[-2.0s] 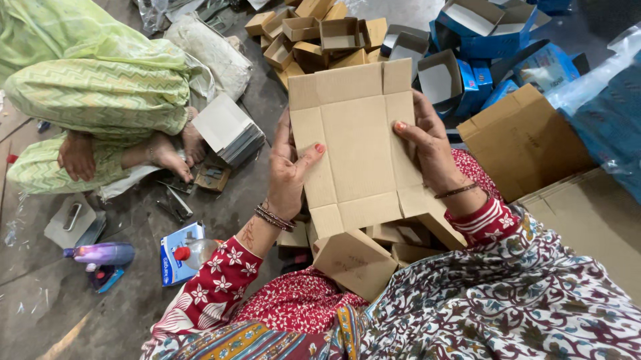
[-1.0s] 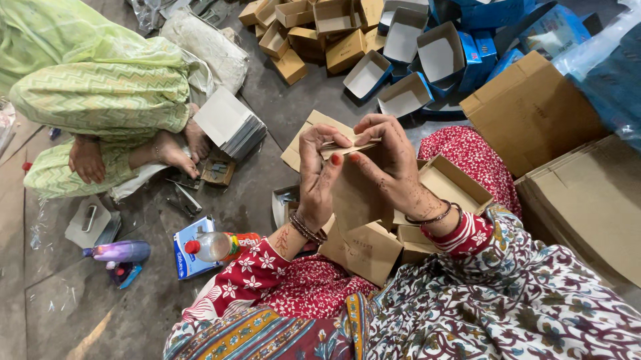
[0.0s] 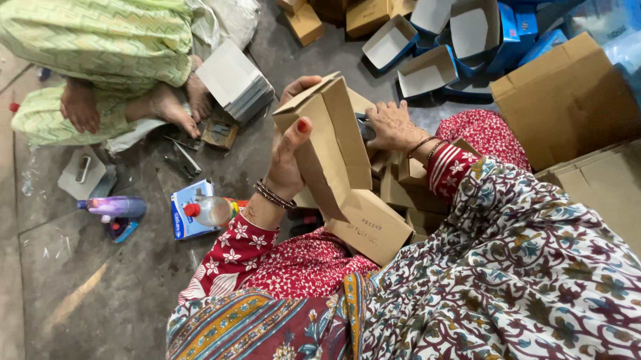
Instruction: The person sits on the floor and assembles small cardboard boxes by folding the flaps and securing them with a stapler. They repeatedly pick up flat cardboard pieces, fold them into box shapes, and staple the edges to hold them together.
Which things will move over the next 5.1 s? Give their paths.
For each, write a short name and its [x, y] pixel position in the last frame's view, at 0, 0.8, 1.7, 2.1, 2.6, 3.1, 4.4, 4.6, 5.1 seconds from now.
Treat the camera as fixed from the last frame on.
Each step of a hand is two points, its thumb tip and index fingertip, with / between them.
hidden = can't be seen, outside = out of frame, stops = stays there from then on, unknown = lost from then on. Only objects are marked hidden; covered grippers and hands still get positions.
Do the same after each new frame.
black and chrome stapler: [365, 127] [467, 167] [438, 183] [415, 206] [375, 122] [389, 144] [389, 144] [387, 136] [384, 122]
brown cardboard box blank: [329, 145] [362, 131] [376, 157] [376, 156] [327, 82] [368, 100] [373, 180] [375, 167] [339, 159]
left hand: [307, 123]/[315, 81] [365, 189]/[367, 123] [384, 203]/[388, 145] [382, 204]/[390, 146] [360, 123]/[313, 60] [358, 149]/[313, 64] [371, 146]/[382, 107] [356, 132]/[380, 103] [311, 118]/[337, 94]
right hand: [368, 149]/[372, 118] [475, 227]/[419, 188] [430, 241]/[401, 207] [405, 259]/[401, 251] [374, 155]/[376, 106] [411, 86]/[394, 90] [390, 140]/[400, 132] [384, 118]/[399, 111] [354, 138]/[359, 104]

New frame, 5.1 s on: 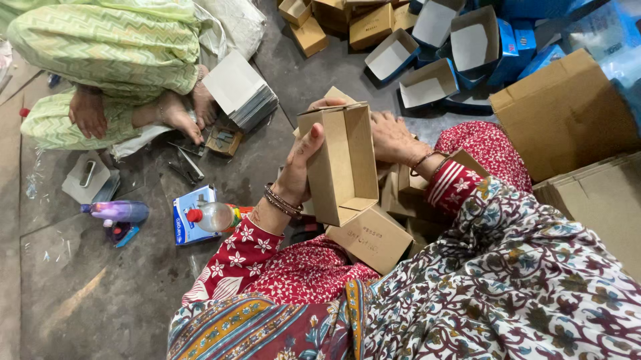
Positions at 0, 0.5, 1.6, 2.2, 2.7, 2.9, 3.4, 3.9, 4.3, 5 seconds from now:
black and chrome stapler: [384, 129] [382, 119] [416, 188] [410, 218] [493, 126] [425, 85] [338, 113] [335, 122] [336, 120] [339, 119]
brown cardboard box blank: [340, 163] [327, 152] [373, 165] [377, 164] [381, 230] [418, 224] stops
brown cardboard box blank: [361, 103] [361, 103] [361, 103] [361, 103] [361, 103] [361, 103] [361, 103] [361, 103] [361, 103] [292, 125]
left hand: [314, 124]/[339, 102] [306, 138]/[325, 99] [376, 217]/[388, 156] [384, 210]/[394, 156] [371, 155]/[382, 132] [344, 138]/[336, 121] [346, 169]/[327, 147] [349, 163]/[324, 140] [348, 159]/[333, 144] [326, 137]/[325, 130]
right hand: [356, 145]/[361, 113] [395, 116]/[372, 128] [407, 238]/[408, 238] [405, 267]/[399, 255] [474, 183]/[456, 141] [429, 140]/[415, 111] [354, 137]/[361, 115] stops

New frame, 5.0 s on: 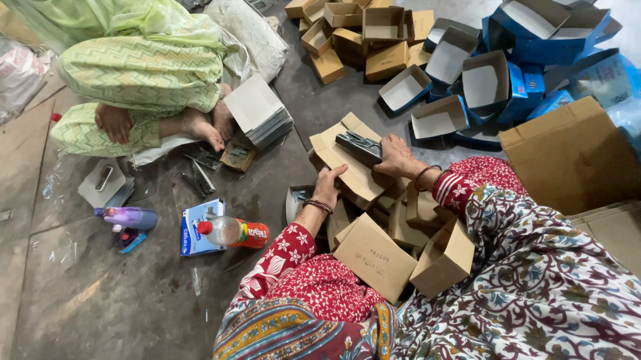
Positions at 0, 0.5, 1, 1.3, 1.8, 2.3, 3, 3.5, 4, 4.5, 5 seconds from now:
black and chrome stapler: [360, 147] [362, 149] hidden hidden hidden hidden [378, 149] [491, 146] [475, 204] [473, 203] [470, 215]
brown cardboard box blank: [351, 160] [287, 128] [444, 162] [484, 191] [522, 212] [455, 186] [458, 168] [439, 165] [487, 168] [480, 178] [442, 177]
left hand: [345, 164]/[344, 156] [284, 143]/[272, 131] [350, 136]/[354, 116] [367, 140]/[375, 126] [402, 153]/[405, 137] [401, 182]/[404, 135] [360, 152]/[348, 123] [372, 176]/[367, 129] [397, 216]/[397, 160] [405, 227]/[408, 170] [407, 228]/[408, 167]
right hand: [375, 165]/[381, 143] [372, 166]/[375, 139] [434, 119]/[437, 81] [448, 147]/[452, 119] [416, 164]/[427, 149] [431, 148]/[413, 130] [382, 169]/[387, 141] [496, 183]/[438, 172] [477, 245]/[438, 234] [465, 257]/[433, 235] [465, 278]/[426, 246]

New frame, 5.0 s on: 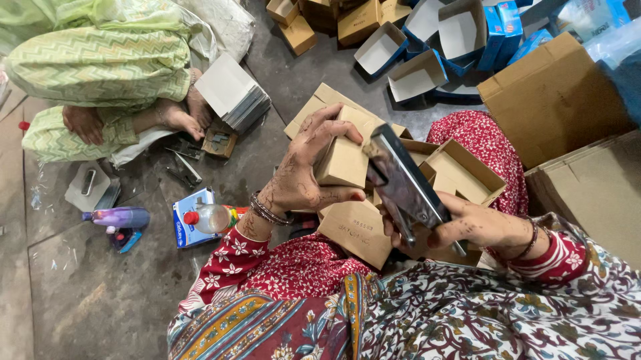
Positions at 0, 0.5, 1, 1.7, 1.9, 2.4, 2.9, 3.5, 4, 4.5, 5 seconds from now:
black and chrome stapler: [406, 185] [395, 197] [374, 167] [344, 122] [344, 122] [344, 122] [344, 122] [355, 129] [395, 71] [430, 167] [412, 181]
brown cardboard box blank: [346, 152] [347, 147] [286, 101] [370, 165] [387, 185] [364, 173] [353, 181] [312, 154] [310, 145] [352, 139] [364, 158]
left hand: [364, 203]/[356, 138] [361, 197]/[353, 133] [311, 132]/[231, 80] [350, 151]/[357, 108] [364, 169]/[391, 144] [342, 145]/[349, 114] [334, 141]/[361, 113] [312, 137]/[307, 100] [304, 133]/[304, 94] [359, 188]/[356, 130] [372, 204]/[374, 148]
right hand: [433, 244]/[393, 216] [412, 250]/[399, 236] [360, 138]/[360, 113] [409, 126]/[395, 121] [410, 144]/[389, 140] [379, 166]/[381, 134] [363, 128]/[371, 118] [365, 148]/[365, 119] [412, 100]/[377, 100] [453, 216]/[395, 178] [409, 233]/[400, 226]

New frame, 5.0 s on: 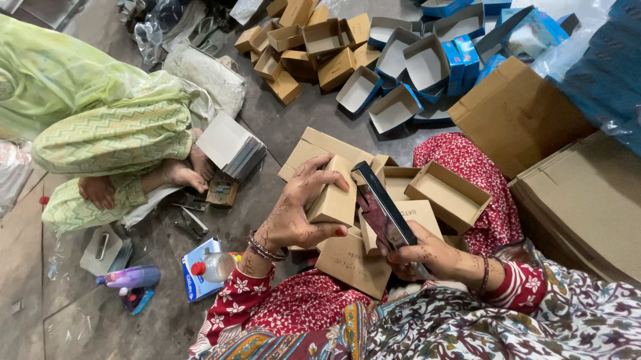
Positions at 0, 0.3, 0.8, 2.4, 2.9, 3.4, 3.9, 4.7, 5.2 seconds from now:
black and chrome stapler: [384, 210] [386, 231] [358, 171] [326, 174] stops
brown cardboard box blank: [411, 220] [411, 220] [411, 220] [428, 224] [421, 225] [403, 229] [408, 230] [398, 236] [360, 192]
brown cardboard box blank: [335, 195] [334, 193] [300, 170] [328, 215] [328, 231] [328, 239] [339, 247] [355, 273] [333, 251]
open brown cardboard box: [448, 196] [448, 196] [448, 196] [448, 196] [448, 196] [448, 196] [472, 192] [456, 205] [443, 125]
open brown cardboard box: [399, 183] [399, 183] [399, 183] [399, 183] [399, 183] [399, 183] [399, 183] [398, 186] [342, 158]
left hand: [347, 237]/[342, 185] [347, 224]/[342, 179] [327, 192]/[303, 160] [322, 210]/[327, 215] [329, 216]/[334, 229] [319, 226]/[330, 246] [335, 215]/[349, 221] [338, 248]/[350, 214] [300, 236]/[309, 163]
right hand: [392, 260]/[384, 254] [406, 282]/[383, 259] [370, 203]/[353, 171] [447, 278]/[438, 223] [441, 283]/[430, 216] [432, 285]/[418, 218] [448, 293]/[425, 221] [456, 291]/[420, 224] [439, 231]/[395, 160]

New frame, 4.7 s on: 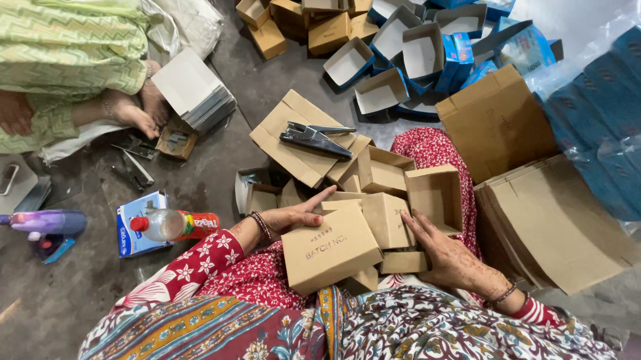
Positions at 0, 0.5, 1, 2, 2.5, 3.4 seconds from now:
brown cardboard box blank: [384, 218] [373, 166] outside hidden hidden hidden
brown cardboard box blank: [330, 248] [320, 222] outside hidden hidden hidden
open brown cardboard box: [434, 200] [447, 119] outside hidden hidden hidden
open brown cardboard box: [386, 171] [340, 129] hidden hidden hidden hidden
stamped brown cardboard box: [361, 280] [361, 280] [361, 280] [361, 280] [330, 266] [317, 249]
small brown cardboard box: hidden hidden hidden [381, 185] [398, 176] hidden
left hand: [321, 220]/[334, 189] [296, 198]/[312, 125] outside [314, 230]/[304, 216] [345, 266]/[351, 216] [328, 260]/[355, 221]
right hand: [422, 278]/[403, 211] [424, 220]/[400, 141] outside [384, 238]/[385, 190] [395, 218]/[397, 183] [322, 25]/[325, 12]

